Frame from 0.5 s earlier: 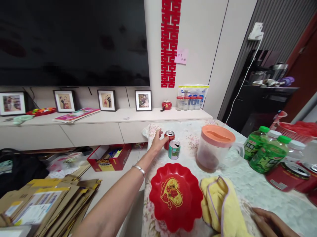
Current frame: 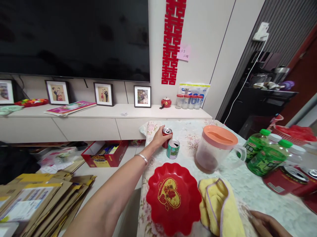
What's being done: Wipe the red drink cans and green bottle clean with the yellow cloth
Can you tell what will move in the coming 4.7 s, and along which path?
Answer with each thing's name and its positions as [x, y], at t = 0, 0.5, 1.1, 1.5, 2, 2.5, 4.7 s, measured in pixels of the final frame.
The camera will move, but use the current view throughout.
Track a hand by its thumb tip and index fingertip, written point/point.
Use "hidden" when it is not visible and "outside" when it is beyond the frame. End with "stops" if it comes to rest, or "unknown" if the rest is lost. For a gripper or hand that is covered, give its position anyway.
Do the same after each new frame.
red drink can: [167, 137] [164, 141] [176, 181] [178, 181] [178, 180] [180, 180] [183, 180]
clear pitcher with orange lid: [214, 149] [214, 149] [214, 149] [214, 149] [214, 149] [214, 149] [220, 182]
yellow cloth: [221, 207] [221, 207] [221, 207] outside outside outside outside
left hand: [172, 136]/[166, 126] [164, 131]/[160, 125] [184, 185]/[177, 163] [185, 185]/[177, 167] [185, 184]/[176, 166] [186, 184]/[176, 167] [188, 189]/[177, 167]

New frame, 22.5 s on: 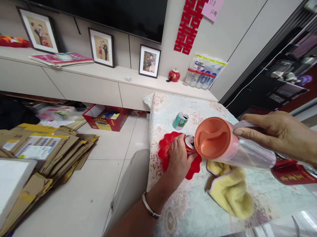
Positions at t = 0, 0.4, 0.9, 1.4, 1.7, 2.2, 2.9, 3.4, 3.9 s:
clear pitcher with orange lid: [232, 145] [229, 141] [223, 124] [215, 124] [216, 125] [222, 129] [233, 143] stops
right hand: [236, 132]/[249, 138] [241, 129]/[251, 136] [254, 110]/[250, 120] [238, 121]/[235, 120] [237, 124]/[234, 122] [247, 122]/[242, 129] [249, 137]/[257, 144] [243, 137]/[250, 141] [242, 137]/[253, 140]

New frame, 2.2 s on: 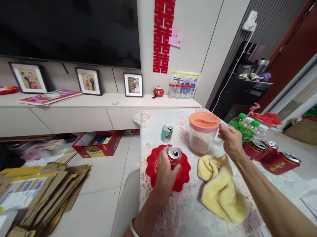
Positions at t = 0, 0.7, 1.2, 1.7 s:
clear pitcher with orange lid: [203, 133] [205, 146] stops
right hand: [219, 123]/[219, 130] [212, 138]/[224, 142] [205, 140]/[217, 141] [206, 139]/[219, 139]

